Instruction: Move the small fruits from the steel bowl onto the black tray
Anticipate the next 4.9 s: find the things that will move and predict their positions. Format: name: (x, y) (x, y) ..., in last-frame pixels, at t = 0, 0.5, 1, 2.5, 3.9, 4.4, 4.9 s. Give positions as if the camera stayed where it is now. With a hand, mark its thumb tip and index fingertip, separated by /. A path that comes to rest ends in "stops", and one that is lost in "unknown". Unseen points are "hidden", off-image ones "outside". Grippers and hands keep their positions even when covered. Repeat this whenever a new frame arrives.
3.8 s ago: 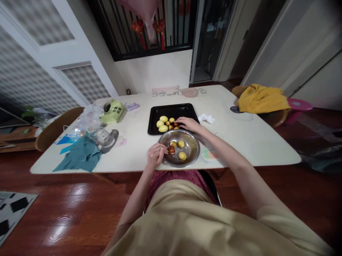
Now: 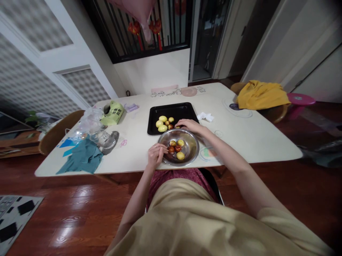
small yellow-green jujube: (178, 127) (183, 123) (185, 138) (185, 151) stops
small yellow speckled jujube: (171, 119) (171, 119) (171, 119) (171, 119) (172, 118) (175, 117) (172, 140)
left hand: (162, 148)/(169, 155) (162, 149)/(169, 154) (162, 149)/(169, 154) (162, 149)/(168, 155) (170, 121)/(174, 119) (173, 122)/(178, 118) (174, 144)/(176, 138)
right hand: (180, 128)/(174, 128) (184, 125)/(179, 122) (186, 141)/(180, 139) (189, 150)/(185, 149) (195, 149)/(190, 144) stops

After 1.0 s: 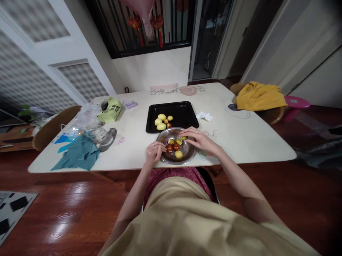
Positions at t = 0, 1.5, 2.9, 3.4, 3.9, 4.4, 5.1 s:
small yellow-green jujube: (184, 137) (183, 149) stops
small yellow speckled jujube: (170, 118) (170, 118) (172, 117) (174, 116) (171, 138) (172, 148) (170, 152)
left hand: (161, 147)/(167, 153) (161, 147)/(167, 153) (169, 120)/(173, 118) (172, 120)/(178, 117) (172, 143)/(175, 136) (172, 153)/(176, 147) (171, 153)/(174, 152)
right hand: (185, 140)/(179, 138) (187, 149)/(184, 148) (193, 148)/(188, 143) stops

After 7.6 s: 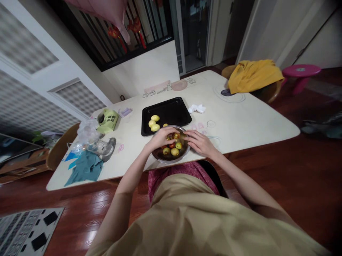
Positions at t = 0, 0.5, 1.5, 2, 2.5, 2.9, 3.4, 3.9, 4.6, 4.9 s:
small brown-yellow mottled jujube: (166, 125) (166, 125) (166, 125) (166, 125) (167, 124) (162, 122) (160, 142) (159, 147) stops
left hand: (177, 140)/(180, 134) (179, 142)/(184, 137) (171, 132)/(176, 131) (162, 127)/(169, 126) (166, 127)/(170, 124) (163, 125)/(165, 121) (161, 146)/(165, 141) (159, 152)/(161, 146) (160, 150)/(163, 145) (160, 150)/(165, 145)

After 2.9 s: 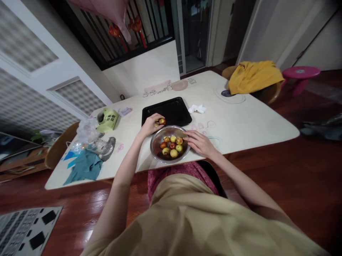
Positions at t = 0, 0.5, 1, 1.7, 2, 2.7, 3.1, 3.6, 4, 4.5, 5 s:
small brown-yellow mottled jujube: (162, 122) (160, 142) (159, 147) (160, 147) (161, 147) hidden hidden hidden hidden hidden hidden
left hand: (163, 125)/(165, 121) (161, 146)/(164, 141) (159, 152)/(161, 145) (159, 150)/(163, 145) (160, 150)/(165, 145) (162, 149)/(165, 143) (159, 152)/(166, 143) (158, 151)/(165, 143) (159, 152)/(166, 144) stops
right hand: (187, 143)/(182, 140) (188, 144)/(182, 140) (188, 143)/(182, 140) (187, 143)/(182, 140) (187, 144)/(182, 141) (176, 157)/(169, 148) (185, 156)/(178, 148) (185, 155)/(176, 148) (171, 131)/(167, 130) (157, 128)/(153, 130) (155, 127)/(154, 131)

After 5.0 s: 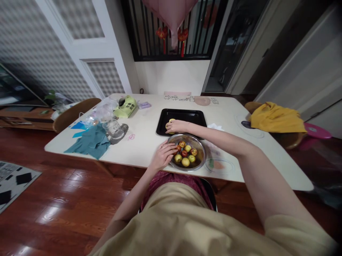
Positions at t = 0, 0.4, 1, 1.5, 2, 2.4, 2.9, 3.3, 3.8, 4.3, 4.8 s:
yellow lemon: (174, 129) (177, 127) (182, 145) stops
yellow lemon: (169, 125) (169, 125) (169, 125) (169, 125) (169, 125) (169, 125) (168, 125) (169, 132) (181, 153) stops
left hand: (173, 155)/(180, 151) (173, 155)/(180, 151) (173, 155)/(180, 151) (173, 155)/(179, 151) (163, 143)/(168, 140) (169, 127)/(168, 123) (169, 127)/(168, 124) (172, 136)/(170, 129) (181, 157)/(188, 152) (183, 159)/(188, 152) (173, 130)/(176, 125)
right hand: (170, 129)/(167, 133) (179, 131)/(171, 129) (182, 149)/(176, 141) (181, 152)/(176, 141) (196, 148)/(193, 141) (206, 155)/(201, 148) stops

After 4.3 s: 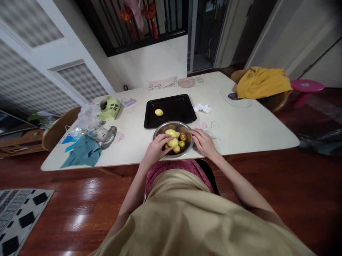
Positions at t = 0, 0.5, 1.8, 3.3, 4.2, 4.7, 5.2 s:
yellow lemon: (159, 112) (159, 112) (173, 119) (181, 137) stops
left hand: (173, 147)/(176, 139) (158, 122)/(160, 116) (175, 125)/(178, 117) (182, 136)/(190, 135) (146, 131)/(149, 128) (149, 133)/(153, 130) (153, 137)/(158, 130)

